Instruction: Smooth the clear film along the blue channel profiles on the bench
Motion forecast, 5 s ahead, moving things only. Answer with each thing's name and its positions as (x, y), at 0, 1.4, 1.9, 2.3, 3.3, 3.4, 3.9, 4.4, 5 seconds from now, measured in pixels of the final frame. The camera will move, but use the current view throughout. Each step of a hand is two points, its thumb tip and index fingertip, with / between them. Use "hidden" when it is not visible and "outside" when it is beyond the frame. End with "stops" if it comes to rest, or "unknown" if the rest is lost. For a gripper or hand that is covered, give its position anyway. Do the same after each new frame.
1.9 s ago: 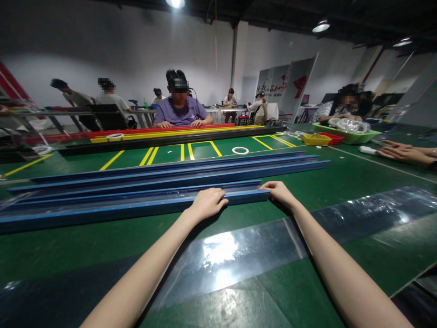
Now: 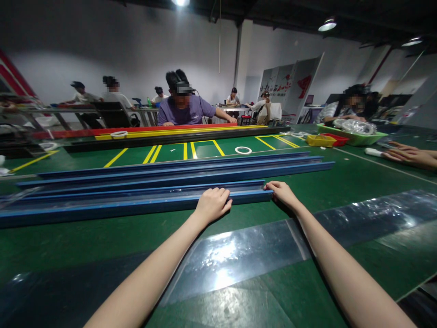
long blue channel profile lined with clear film: (122, 204) (122, 204) (122, 204) (122, 204) (122, 205) (122, 206) (120, 204) (111, 207) (111, 208)
right hand: (267, 185)/(264, 190) (268, 185)/(265, 190) (268, 184)/(264, 190) (268, 185)/(265, 190) (268, 185)/(265, 190) (268, 185)/(265, 190) (271, 179)/(267, 185) (250, 175)/(247, 178) (226, 185)/(230, 193)

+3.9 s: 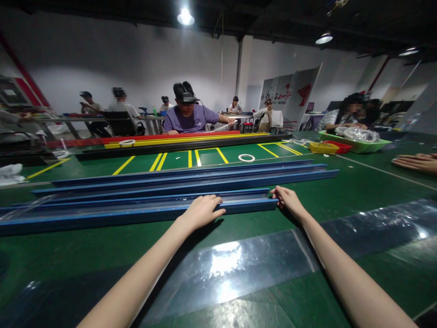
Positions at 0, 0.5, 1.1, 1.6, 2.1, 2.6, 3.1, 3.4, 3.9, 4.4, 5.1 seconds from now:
long blue channel profile lined with clear film: (130, 212) (121, 215) (120, 216) (124, 217) (135, 215) stops
left hand: (224, 210)/(222, 204) (213, 210)/(202, 208) (213, 210)/(203, 208) (214, 212)/(205, 204) (216, 214)/(205, 212) (217, 213)/(205, 213) (217, 213)/(204, 214) (217, 213)/(203, 214) (216, 212)/(204, 211) stops
right hand: (276, 187)/(271, 194) (255, 183)/(252, 186) (231, 194)/(235, 202) (244, 193)/(248, 203) (255, 192)/(259, 202) (255, 193)/(259, 202) (255, 192)/(259, 202) (255, 193)/(259, 202) (255, 192)/(258, 202) (253, 194)/(257, 202) (237, 197)/(242, 203)

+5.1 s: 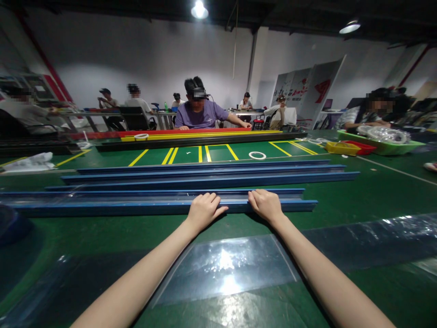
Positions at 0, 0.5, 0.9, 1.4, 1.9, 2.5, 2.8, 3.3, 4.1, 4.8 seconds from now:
long blue channel profile lined with clear film: (150, 205) (150, 205) (163, 205) (170, 205) (171, 205) (174, 204) (176, 204) stops
right hand: (248, 193)/(253, 200) (251, 193)/(255, 200) (275, 192)/(279, 201) (286, 190)/(289, 200) (253, 196)/(257, 203) (259, 192)/(262, 201) (263, 192)/(267, 201) (260, 193)/(265, 203) stops

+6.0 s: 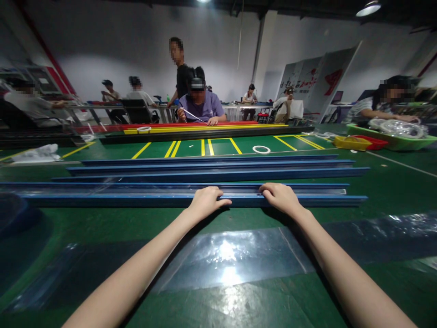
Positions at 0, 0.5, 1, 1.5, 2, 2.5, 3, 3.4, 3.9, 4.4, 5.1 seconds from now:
long blue channel profile lined with clear film: (180, 196) (180, 196) (180, 196) (178, 196) (174, 196) (176, 195) (185, 196) (192, 196) (198, 196) stops
left hand: (231, 201)/(221, 202) (231, 202)/(222, 200) (231, 201)/(219, 199) (230, 204)/(217, 199) (218, 202)/(207, 199) (214, 201)/(205, 198) (214, 202)/(207, 194) (215, 201)/(209, 193) (213, 201)/(211, 195) (213, 202)/(210, 195) (213, 201)/(208, 198)
right hand: (265, 190)/(260, 195) (266, 189)/(266, 194) (261, 186)/(266, 196) (261, 187)/(266, 195) (239, 180)/(240, 182) (224, 182)/(228, 191) (229, 182)/(233, 192) (243, 182)/(247, 193) (251, 183)/(251, 191) (248, 187)/(250, 187) (246, 188)/(251, 187)

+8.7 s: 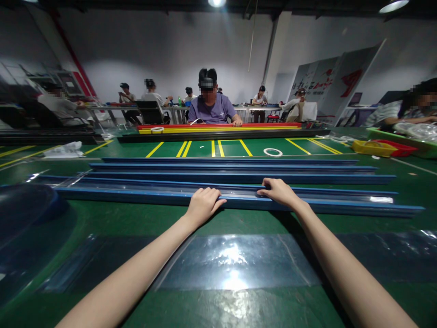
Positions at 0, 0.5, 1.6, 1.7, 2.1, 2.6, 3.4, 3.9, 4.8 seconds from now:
long blue channel profile lined with clear film: (209, 197) (209, 197) (207, 197) (207, 197) (215, 198) (239, 198) (246, 199) stops
right hand: (258, 191)/(263, 190) (258, 191)/(263, 190) (228, 188)/(228, 187) (228, 188)/(229, 188) (232, 188)/(233, 188) (250, 190)/(252, 191) (258, 190)/(260, 192) (253, 191)/(260, 191) (253, 191)/(260, 192)

